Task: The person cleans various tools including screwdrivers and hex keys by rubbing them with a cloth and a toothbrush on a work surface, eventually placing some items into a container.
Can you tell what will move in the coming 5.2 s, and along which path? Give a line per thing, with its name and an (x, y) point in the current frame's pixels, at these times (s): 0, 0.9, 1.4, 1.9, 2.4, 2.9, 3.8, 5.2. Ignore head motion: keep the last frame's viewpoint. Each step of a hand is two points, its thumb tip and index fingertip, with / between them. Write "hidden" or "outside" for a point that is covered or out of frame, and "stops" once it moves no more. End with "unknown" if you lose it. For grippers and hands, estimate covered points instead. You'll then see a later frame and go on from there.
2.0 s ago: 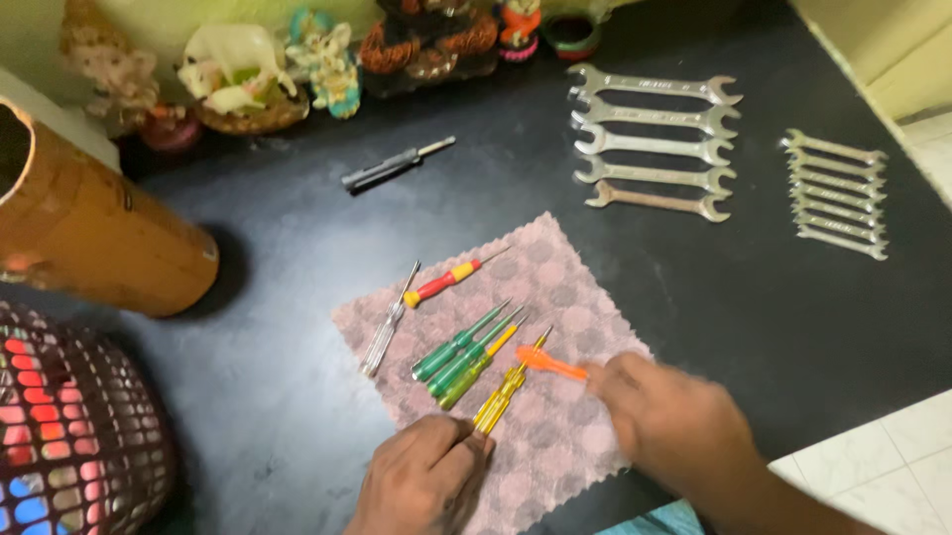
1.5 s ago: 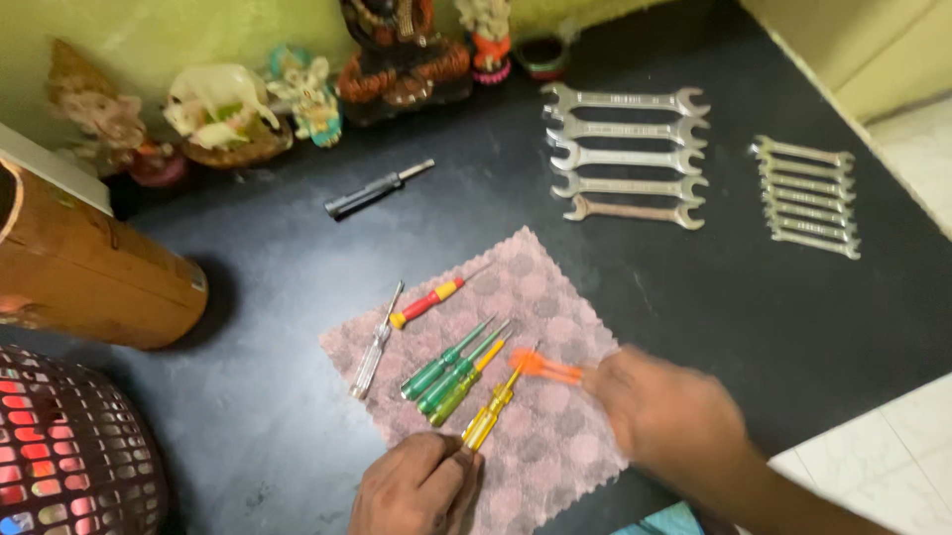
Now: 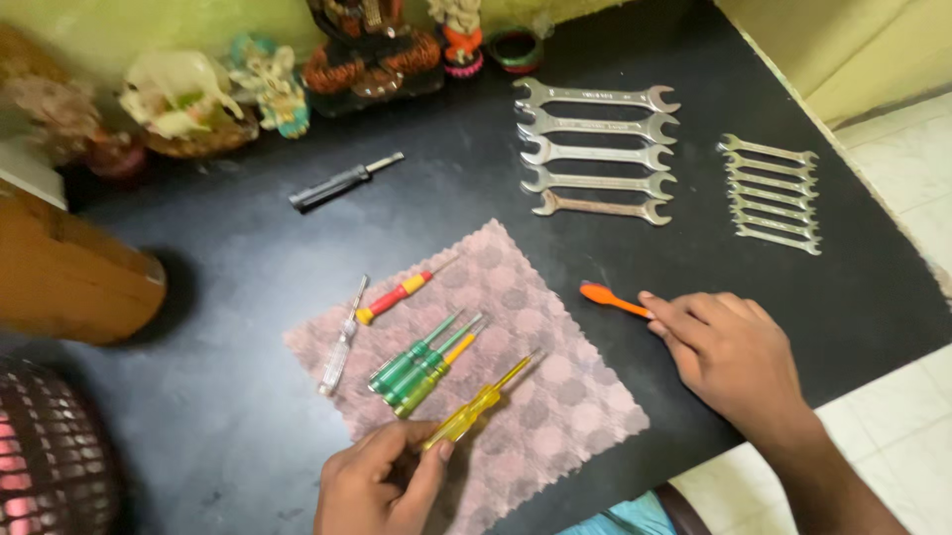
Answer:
orange toothbrush: (637, 309) (643, 327) stops
yellow screwdriver: (485, 398) (496, 414) (490, 420) (492, 418) (491, 422) (490, 422) (407, 303) (338, 196)
pink dotted cloth: (469, 372) (441, 356) (437, 357) (439, 350) (439, 351) (437, 349) (351, 350) (351, 350)
left hand: (440, 450)/(431, 428) (488, 442)/(474, 431) (489, 439)/(473, 427) (487, 441)/(475, 428) (492, 438)/(475, 430) (489, 445)/(477, 430) (355, 351)/(347, 342) (299, 223)/(290, 222)
right hand: (655, 332)/(640, 296) (564, 381)/(549, 362) (552, 405)/(531, 383) (568, 377)/(548, 369) (598, 395)/(561, 380) (538, 418)/(509, 398) (579, 330)/(568, 312) (404, 173)/(409, 167)

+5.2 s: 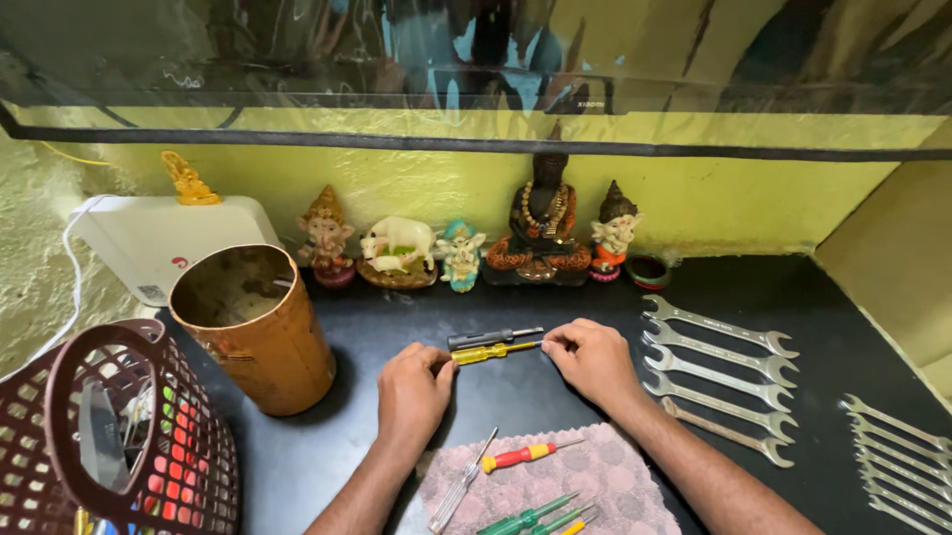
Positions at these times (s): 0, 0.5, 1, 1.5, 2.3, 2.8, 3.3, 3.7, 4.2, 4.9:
olive-green screwdriver with yellow shaft: (571, 528) (571, 528) (571, 528) (571, 528) outside outside outside outside stops
left hand: (454, 362)/(447, 359) (454, 364)/(448, 359) (453, 366)/(447, 362) (445, 365)/(441, 362) outside outside outside outside outside outside
right hand: (547, 345)/(551, 340) (546, 343)/(550, 338) (547, 344)/(552, 337) (558, 343)/(556, 335) outside outside outside outside outside outside

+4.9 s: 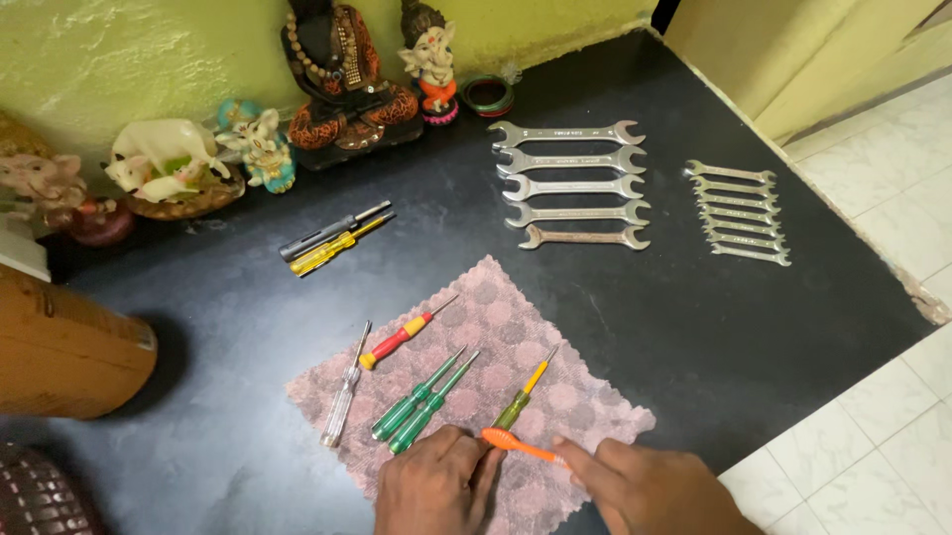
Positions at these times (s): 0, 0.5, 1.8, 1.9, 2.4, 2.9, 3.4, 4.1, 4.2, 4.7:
orange toothbrush: (547, 455) (550, 456) (584, 407) (549, 437) (544, 431) (571, 378) (588, 373) (549, 410) (555, 405) (578, 351)
olive-green screwdriver with yellow shaft: (525, 391) (523, 390) (509, 386) (508, 380) (509, 379) (506, 382) (511, 380) (498, 369) (506, 375) (509, 380)
left hand: (498, 454)/(482, 454) (498, 451)/(482, 451) (501, 451)/(480, 429) (495, 448)/(476, 443) (493, 446)/(474, 453) (488, 447)/(469, 454) (497, 444)/(475, 432) (495, 434)/(473, 442) (493, 436)/(475, 445) (486, 441)/(471, 446)
right hand: (601, 465)/(570, 421) (607, 470)/(569, 426) (612, 437)/(590, 401) (590, 463)/(561, 421) (585, 454)/(560, 419) (597, 415)/(569, 387) (608, 398)/(591, 366) (577, 438)/(554, 400) (580, 442)/(556, 400) (603, 399)/(593, 376)

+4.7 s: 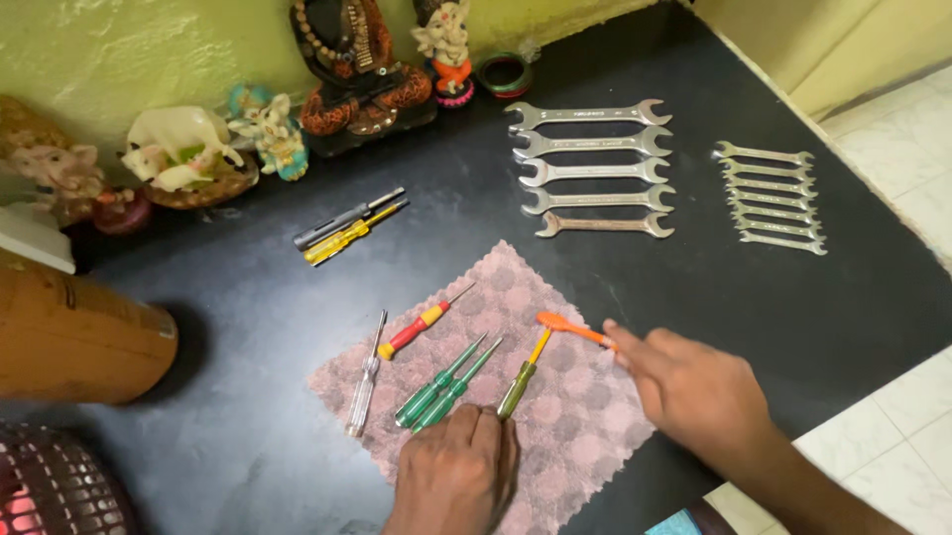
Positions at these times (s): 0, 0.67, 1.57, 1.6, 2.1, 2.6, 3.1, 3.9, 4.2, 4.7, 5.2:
orange toothbrush: (598, 337) (589, 371) (591, 357) (593, 345) (592, 347) (564, 413) hidden hidden hidden hidden hidden
olive-green screwdriver with yellow shaft: (528, 367) (528, 371) (527, 366) (528, 363) (528, 363) (398, 308) (354, 279) (353, 249) stops
left hand: (505, 428)/(491, 432) (514, 428)/(492, 410) (510, 426)/(491, 418) (508, 425)/(490, 415) (507, 428)/(490, 424) (381, 371)/(367, 359) (314, 305)/(306, 295) (322, 290)/(313, 289) (319, 289)/(311, 290) stops
right hand: (625, 386)/(614, 363) (613, 392)/(596, 356) (624, 401)/(594, 372) (629, 394)/(599, 365) (623, 370)/(614, 357) (592, 404)/(573, 381) (417, 225)/(406, 205) (412, 226)/(420, 217) (412, 222)/(415, 216) (413, 222)/(416, 214) (428, 198)/(431, 192)

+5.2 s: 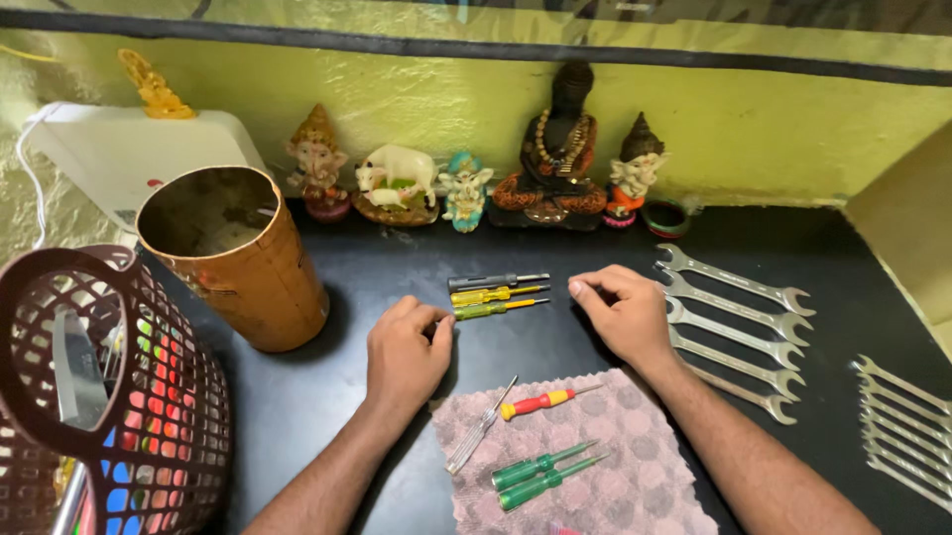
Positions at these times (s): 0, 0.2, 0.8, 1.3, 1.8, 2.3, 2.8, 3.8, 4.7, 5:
orange toothbrush: hidden outside outside (661, 501) (617, 501) (611, 497) (638, 468) (568, 527) (647, 493) (582, 525)
green screwdriver: (550, 479) (550, 479) (550, 479) (550, 469) (570, 475) (563, 472) (561, 473) (562, 459) (563, 453) (560, 451)
left hand: (451, 320)/(443, 322) (456, 317)/(450, 318) (486, 479)/(483, 456) (518, 520)/(500, 509) (542, 532)/(530, 521) (537, 529)/(517, 527) (535, 528)/(516, 526) (529, 507)/(518, 494) (535, 506)/(521, 488) (531, 499)/(516, 494)
right hand: (576, 284)/(579, 279) (614, 280)/(611, 270) outside/(654, 528) (688, 533)/(683, 498) outside/(634, 512) outside/(631, 509) outside/(639, 491) outside/(629, 480) outside/(653, 471) outside/(608, 519)

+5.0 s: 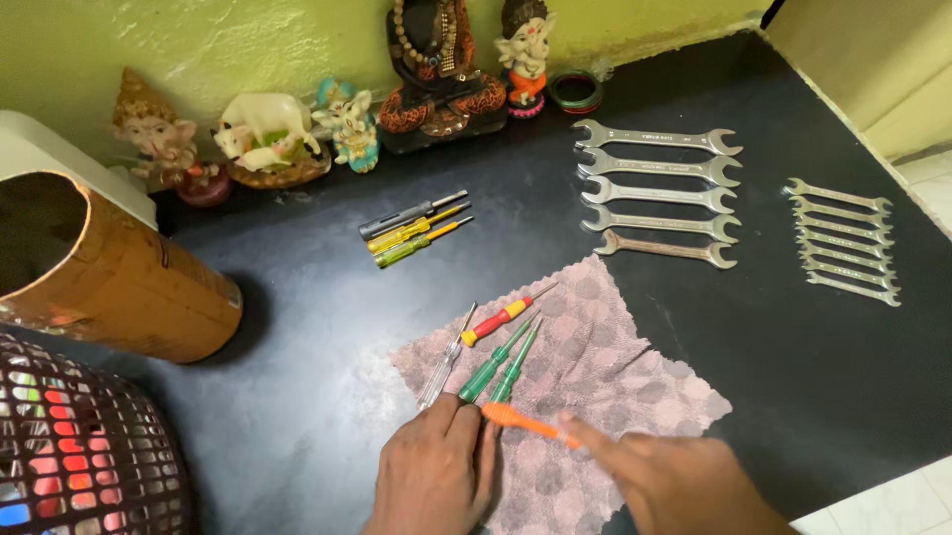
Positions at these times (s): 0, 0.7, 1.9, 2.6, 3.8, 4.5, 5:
orange toothbrush: (553, 432) (595, 383) (728, 324) (732, 310) (732, 310) (732, 310) hidden
green screwdriver: (512, 373) (512, 371) (523, 382) (504, 373) (571, 418) (583, 398) (425, 263)
pink dotted cloth: (562, 394) (562, 394) (562, 394) (580, 402) (541, 383) (561, 374) (550, 377)
left hand: (493, 428)/(477, 427) (484, 422)/(472, 421) (498, 421)/(478, 425) (487, 414)/(465, 416) (557, 450)/(540, 447) (541, 434)/(526, 417) (388, 286)/(376, 291)
right hand: (625, 469)/(576, 419) (650, 435)/(605, 382) (764, 350)/(756, 328) (601, 340)/(581, 308) (621, 411)/(595, 384) (758, 412)/(721, 387) (503, 252)/(492, 214)

